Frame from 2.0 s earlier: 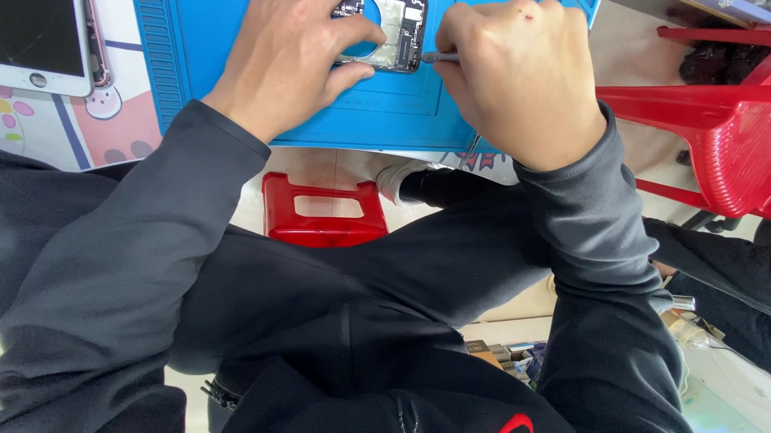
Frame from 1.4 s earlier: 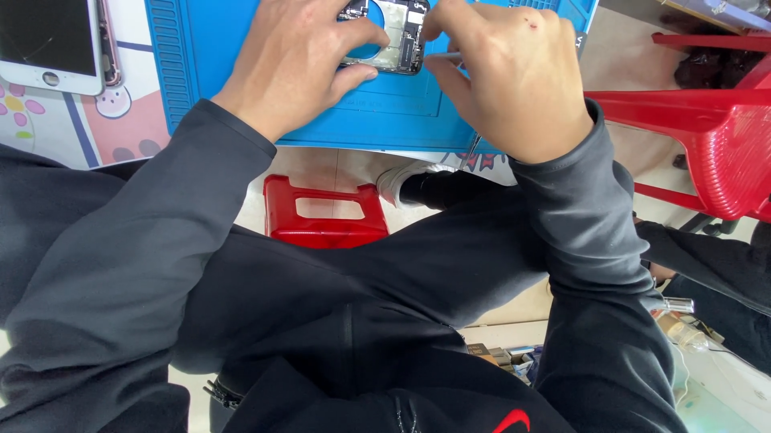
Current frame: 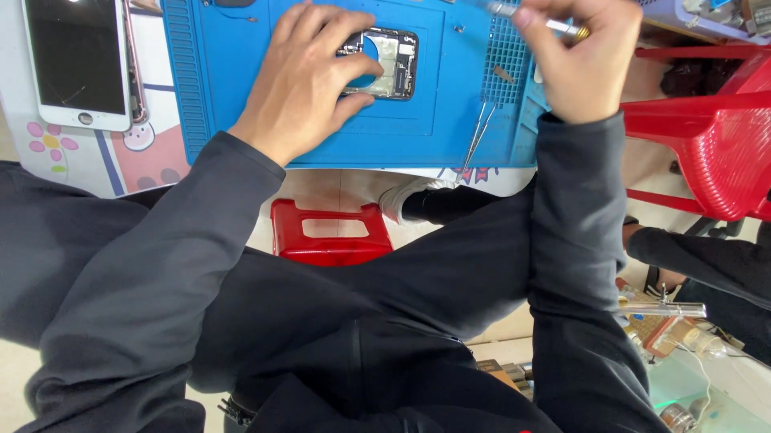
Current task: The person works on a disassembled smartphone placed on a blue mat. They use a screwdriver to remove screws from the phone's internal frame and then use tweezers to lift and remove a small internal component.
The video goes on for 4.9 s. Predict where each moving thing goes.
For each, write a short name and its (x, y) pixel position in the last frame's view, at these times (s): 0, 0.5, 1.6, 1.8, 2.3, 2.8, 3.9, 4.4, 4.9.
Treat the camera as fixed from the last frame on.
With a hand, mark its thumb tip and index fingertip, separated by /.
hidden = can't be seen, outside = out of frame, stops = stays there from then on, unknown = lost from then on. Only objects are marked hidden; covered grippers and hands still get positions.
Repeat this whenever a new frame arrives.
precision screwdriver: (536, 19) outside (456, 57) (453, 57) hidden hidden hidden hidden hidden
curved metal tweezers: (478, 135) (478, 135) (478, 135) (478, 135) (478, 135) (478, 135) (512, 124) (515, 170) (469, 189)
left hand: (373, 94)/(372, 68) (372, 94)/(371, 68) (391, 62)/(383, 54) (390, 63)/(383, 56) (387, 64)/(381, 64) (367, 71)/(358, 70) (379, 105)/(371, 108) (401, 125)/(396, 122) (411, 144)/(404, 139)
right hand: (520, 3)/(528, 9) outside (449, 54)/(447, 44) (448, 56)/(446, 46) unknown

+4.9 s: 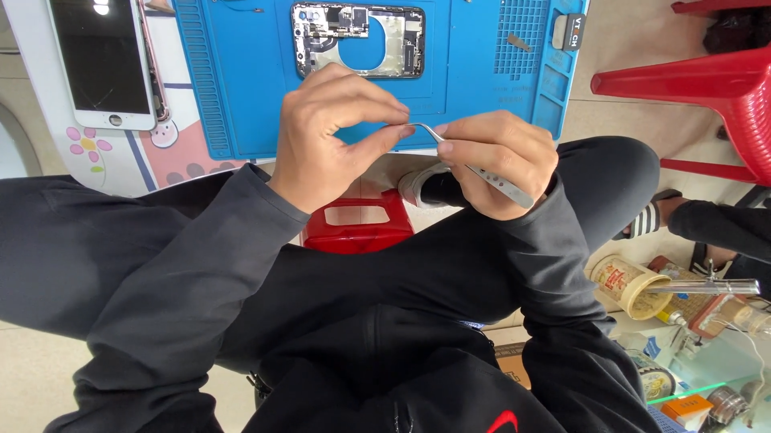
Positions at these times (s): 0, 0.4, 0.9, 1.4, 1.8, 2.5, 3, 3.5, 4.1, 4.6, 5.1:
disassembled smartphone frame: (358, 41) (358, 41) (358, 41) (358, 41) (358, 41) (358, 41) (351, 43) (373, 36) (383, 37) (392, 33) (388, 160)
curved metal tweezers: (477, 167) (471, 167) (474, 161) (453, 125) (396, 127) (391, 124) (473, 92) (501, 92) (514, 44) stops
tiny metal phone part: (410, 124) (408, 125) (406, 120) (374, 110) (352, 102) stops
left hand: (415, 126)/(407, 121) (414, 127)/(406, 124) (412, 126)/(408, 117) (391, 144)/(394, 114) (312, 90)/(314, 81) (327, 101)/(327, 88) (351, 87)/(342, 77) (400, 70)/(389, 29) (401, 76)/(404, 3) (419, 81)/outside (409, 115)/(419, 85)
right hand: (446, 148)/(444, 150) (441, 148)/(437, 151) (440, 141)/(438, 143) (425, 119)/(426, 115) (383, 126)/(379, 120) (379, 122)/(375, 115) (449, 88)/(450, 75) (521, 80)/(504, 70) (446, 66)/(440, 46) (446, 50)/(440, 59) (454, 82)/(430, 122)

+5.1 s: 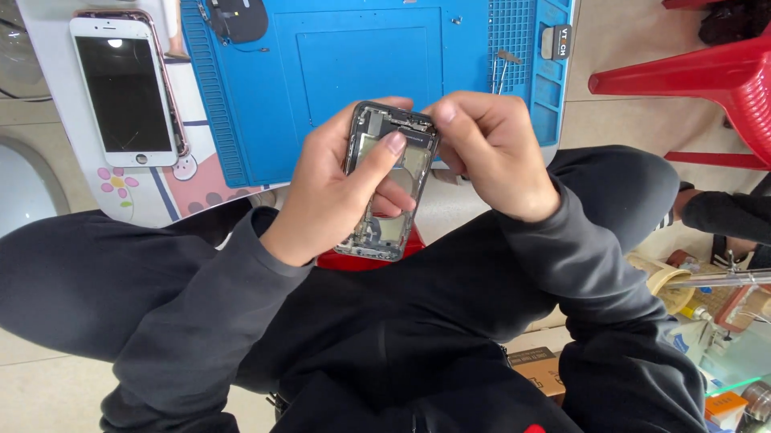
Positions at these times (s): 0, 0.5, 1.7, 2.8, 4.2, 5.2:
disassembled smartphone frame: (385, 180) (397, 215) (397, 233) (390, 213) (388, 203) (391, 206)
curved metal tweezers: (498, 75) (498, 75) (498, 75) (495, 96) (431, 163) (426, 168)
left hand: (402, 138)/(411, 109) (404, 175)/(414, 139) (405, 195)/(416, 158) (395, 177)/(401, 142) (389, 172)/(393, 138) (392, 177)/(394, 145)
right hand: (442, 105)/(424, 141) (444, 141)/(424, 157) (442, 165)/(424, 178) (491, 97)/(509, 99) (435, 167)/(443, 150) (434, 170)/(442, 159)

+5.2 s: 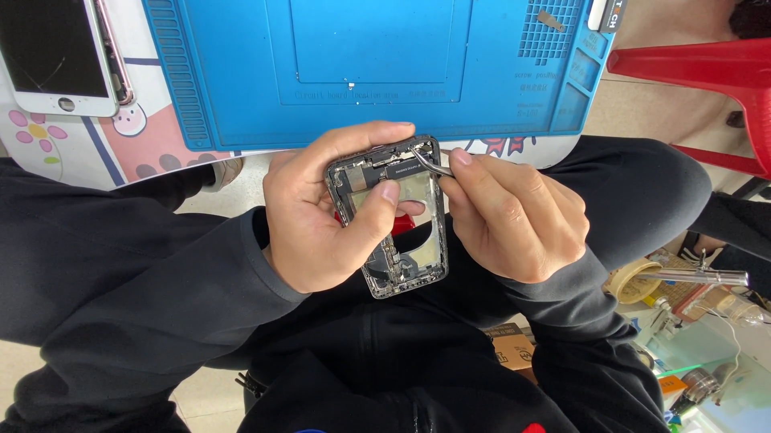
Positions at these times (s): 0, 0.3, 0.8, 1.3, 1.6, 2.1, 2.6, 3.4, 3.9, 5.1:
disassembled smartphone frame: (393, 216) (391, 216) (391, 216) (389, 213) (389, 213) (389, 211) (390, 215) (394, 228) (377, 230) (359, 222)
curved metal tweezers: (443, 171) (443, 171) (441, 166) (431, 143) (427, 138) (426, 135) (429, 137) (453, 166) (467, 183) (419, 180)
left hand: (397, 177)/(404, 134) (397, 177)/(403, 131) (397, 175)/(406, 128) (387, 156)/(401, 114) (386, 154)/(400, 110) (386, 153)/(397, 110) (388, 154)/(399, 111) (405, 177)/(417, 136) (397, 177)/(405, 153) (376, 155)/(369, 177)
right hand: (450, 172)/(463, 159) (451, 175)/(465, 160) (455, 170)/(464, 153) (451, 143)/(447, 137) (453, 140)/(439, 136) (451, 136)/(435, 138) (453, 133)/(435, 137) (455, 164)/(464, 153) (467, 177)/(465, 157) (429, 175)/(431, 156)

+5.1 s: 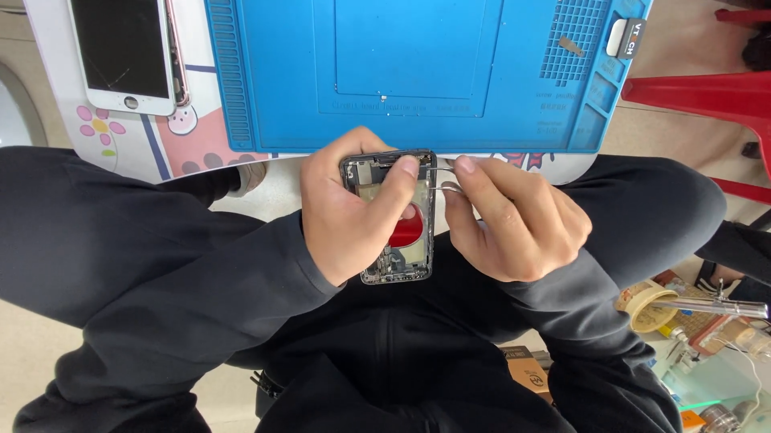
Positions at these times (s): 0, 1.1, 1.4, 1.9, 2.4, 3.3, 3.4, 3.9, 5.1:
disassembled smartphone frame: (390, 218) (391, 218) (393, 220) (392, 218) (393, 218) (404, 211) stops
curved metal tweezers: (451, 178) (433, 164) (433, 163) (435, 160) (466, 167) (456, 159) (454, 159) (451, 161) (448, 172)
left hand: (409, 158)/(401, 178) (410, 155)/(396, 178) (410, 151)/(394, 174) (408, 150)/(394, 168) (408, 148)/(415, 141) (413, 149)/(425, 127) (413, 148)/(426, 126) (412, 149)/(427, 128) (412, 157)/(425, 133)
right hand: (455, 178)/(459, 160) (452, 144)/(446, 163) (448, 146)/(444, 158) (451, 145)/(446, 157) (445, 159)/(449, 152) (448, 152)/(443, 140) (447, 152)/(443, 140) (451, 153)/(447, 143) (452, 159)/(448, 147)

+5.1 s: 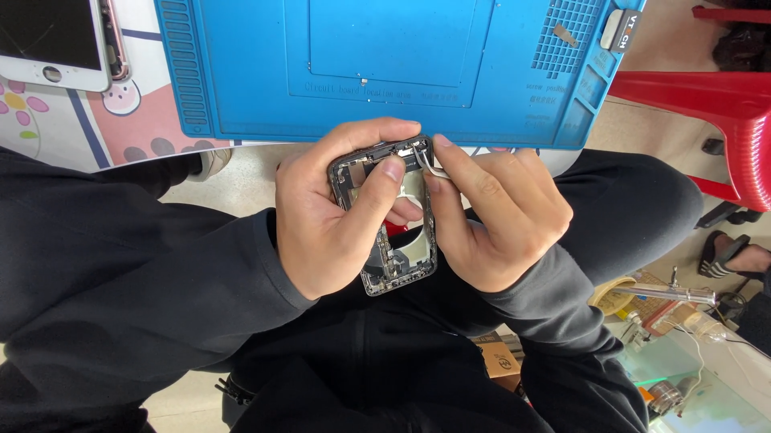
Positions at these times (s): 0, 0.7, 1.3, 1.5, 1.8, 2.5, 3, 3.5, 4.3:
disassembled smartphone frame: (387, 215) (384, 216) (388, 222) (388, 221) (388, 221) (390, 219) (391, 220) (386, 219) (388, 198)
curved metal tweezers: (438, 173) (435, 182) (472, 193) (473, 196) (472, 196) (471, 202) (471, 194) (457, 170) (460, 163)
left hand: (400, 159)/(415, 129) (394, 164)/(409, 135) (403, 176)/(418, 155) (403, 178)/(418, 156) (405, 182)/(419, 162) (407, 191)/(418, 174) (407, 181)/(419, 157) (401, 161)/(410, 136) (404, 144)/(402, 124)
right hand: (443, 159)/(440, 146) (443, 167)/(439, 153) (444, 180)/(442, 163) (442, 183)/(440, 162) (447, 189)/(440, 166) (450, 200)/(447, 178) (450, 192)/(446, 168) (462, 179)/(436, 158) (423, 160)/(425, 158)

